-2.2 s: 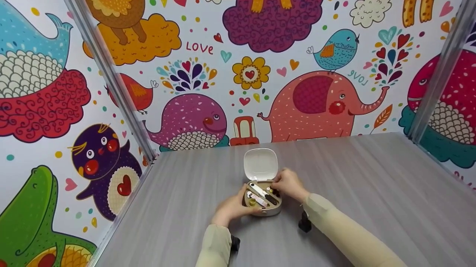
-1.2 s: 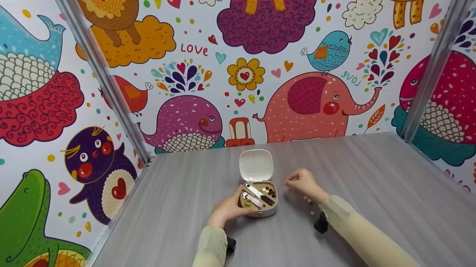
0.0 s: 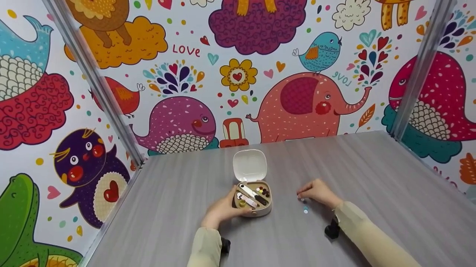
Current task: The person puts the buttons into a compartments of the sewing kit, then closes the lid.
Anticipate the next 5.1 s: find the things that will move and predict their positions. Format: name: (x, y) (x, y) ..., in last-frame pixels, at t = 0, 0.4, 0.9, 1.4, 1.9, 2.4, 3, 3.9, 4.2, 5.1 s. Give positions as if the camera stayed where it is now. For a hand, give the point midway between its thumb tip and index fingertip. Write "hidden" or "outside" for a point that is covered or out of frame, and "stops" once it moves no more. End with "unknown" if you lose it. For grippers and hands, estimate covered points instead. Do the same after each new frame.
pink button: (299, 197) (299, 197) (299, 197) (300, 196) (301, 194) (300, 192) (298, 187) (286, 182) (280, 181) (270, 180)
right hand: (297, 200) (298, 201) (298, 200) (300, 201) (301, 198) (301, 196) (298, 192) (286, 186) (281, 186) (269, 186)

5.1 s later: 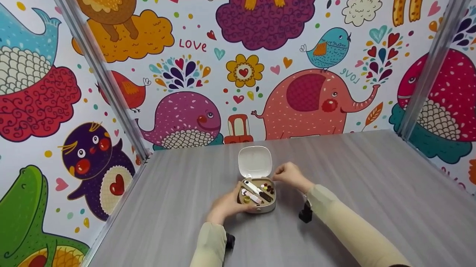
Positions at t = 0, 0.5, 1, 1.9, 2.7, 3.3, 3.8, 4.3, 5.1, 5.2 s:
pink button: (274, 177) (271, 180) (268, 181) (267, 183) hidden hidden hidden hidden hidden hidden
right hand: (273, 183) (270, 186) (269, 187) (269, 187) (291, 186) (304, 198) (304, 199) (306, 199) (303, 196) (302, 196)

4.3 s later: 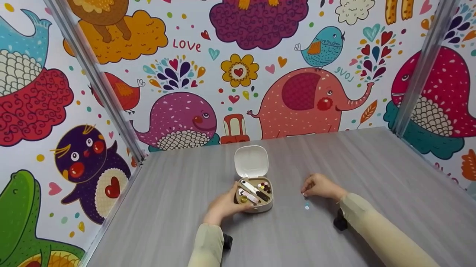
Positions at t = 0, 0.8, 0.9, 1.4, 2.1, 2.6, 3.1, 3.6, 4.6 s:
white button: (303, 194) (300, 193) (298, 192) (293, 191) (290, 189) (284, 186) (276, 182) (271, 179) (256, 181)
right hand: (303, 198) (300, 195) (299, 195) (294, 193) (290, 191) (284, 187) (276, 184) (270, 184) (258, 186)

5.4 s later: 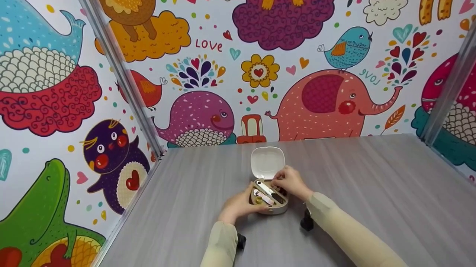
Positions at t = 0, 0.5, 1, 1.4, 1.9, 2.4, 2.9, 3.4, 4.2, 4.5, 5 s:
dark brown button: (323, 205) (323, 205) (323, 205) (323, 205) (323, 205) (324, 204) (324, 200) (323, 190) (307, 186) (299, 185) (287, 180)
right hand: (273, 186) (292, 184) (313, 194) (322, 206) (322, 209) (325, 208) (324, 203) (324, 193) (308, 190) (300, 188) (288, 184)

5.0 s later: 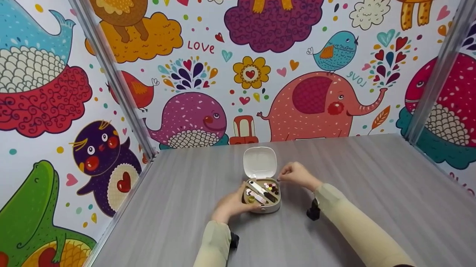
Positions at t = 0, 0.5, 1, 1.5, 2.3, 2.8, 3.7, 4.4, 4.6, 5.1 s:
dark brown button: (279, 179) (271, 181) (269, 183) (269, 184) hidden hidden hidden hidden hidden hidden
teal button: (314, 208) (314, 208) (314, 208) (314, 208) (314, 208) (314, 208) (313, 207) (314, 206) (315, 206) (310, 192)
right hand: (279, 183) (272, 184) (271, 185) (270, 186) (291, 187) (306, 202) (312, 212) (315, 212) (316, 211) (310, 196)

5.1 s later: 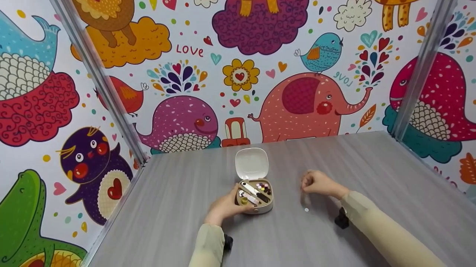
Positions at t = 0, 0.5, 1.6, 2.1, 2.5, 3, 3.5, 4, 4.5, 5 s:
teal button: (302, 191) (285, 181) (265, 181) (263, 182) (264, 181) hidden hidden hidden hidden hidden
right hand: (302, 195) (285, 184) (267, 186) (265, 187) (266, 186) (283, 185) (299, 199) (305, 212) (306, 213) (308, 209)

